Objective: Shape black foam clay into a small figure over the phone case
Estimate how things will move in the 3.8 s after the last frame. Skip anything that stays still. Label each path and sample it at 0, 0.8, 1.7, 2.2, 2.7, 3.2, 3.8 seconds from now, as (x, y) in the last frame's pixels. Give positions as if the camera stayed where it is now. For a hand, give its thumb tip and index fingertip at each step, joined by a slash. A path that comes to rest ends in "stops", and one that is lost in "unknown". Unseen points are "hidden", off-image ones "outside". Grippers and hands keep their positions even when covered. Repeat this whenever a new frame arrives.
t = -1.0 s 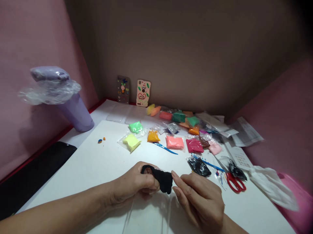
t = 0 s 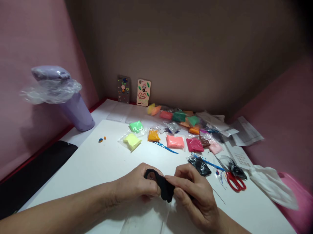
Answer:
clear phone case with black clay trim: (148, 209) (157, 204) (164, 198) (162, 200) stops
lump of black foam clay: hidden (188, 187) (192, 198) stops
left hand: (157, 193)/(159, 191) (167, 187)/(159, 183) (163, 173)/(162, 161) (160, 162)/(157, 173) (169, 189)/(167, 185) (163, 187)/(168, 194) (169, 188)/(168, 185)
right hand: (179, 189)/(166, 175) (171, 183)/(175, 188) (179, 177)/(180, 183) (177, 178)/(180, 183) (181, 176)/(179, 176) (187, 183)/(180, 182) (182, 178)/(180, 183)

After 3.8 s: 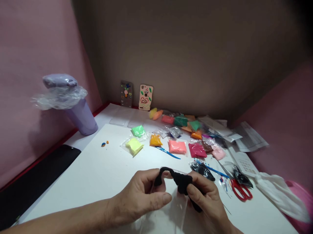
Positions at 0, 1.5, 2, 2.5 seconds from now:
clear phone case with black clay trim: (166, 209) (156, 226) (156, 230) (156, 227)
lump of black foam clay: (196, 205) (220, 198) hidden hidden
left hand: (172, 195)/(171, 193) (170, 201)/(176, 195) (170, 203)/(179, 195) (171, 202)/(174, 197)
right hand: (185, 185)/(183, 190) (192, 188)/(189, 196) unknown

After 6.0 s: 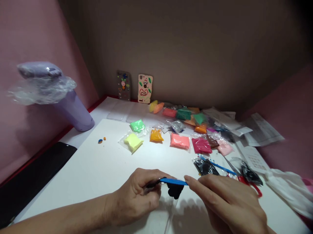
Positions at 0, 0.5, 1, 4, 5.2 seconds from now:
clear phone case with black clay trim: (156, 215) (155, 215) (155, 216) hidden (158, 207)
blue plastic sculpting knife: (185, 183) (186, 182) (184, 182) (187, 164) (185, 157)
right hand: (204, 189)/(186, 178) (204, 188)/(188, 177) (203, 188)/(186, 177) (197, 169)/(191, 169) (193, 163)/(191, 148)

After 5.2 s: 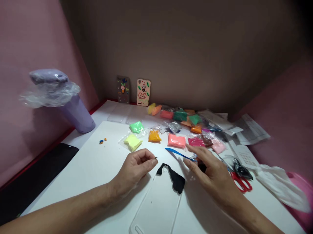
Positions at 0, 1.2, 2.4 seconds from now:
lump of black foam clay: (202, 167) (183, 192) (173, 196)
left hand: (159, 159)/(155, 165) (157, 163)/(164, 161) (162, 185)/(172, 163)
right hand: (189, 159)/(186, 146) (181, 197)/(173, 183) (178, 205)/(175, 200)

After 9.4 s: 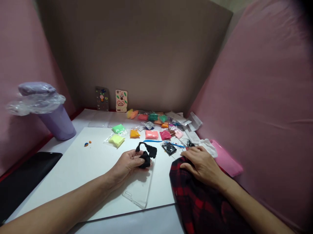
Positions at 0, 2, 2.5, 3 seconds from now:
red and black plaid shirt: (208, 197) hidden (232, 193) (229, 198)

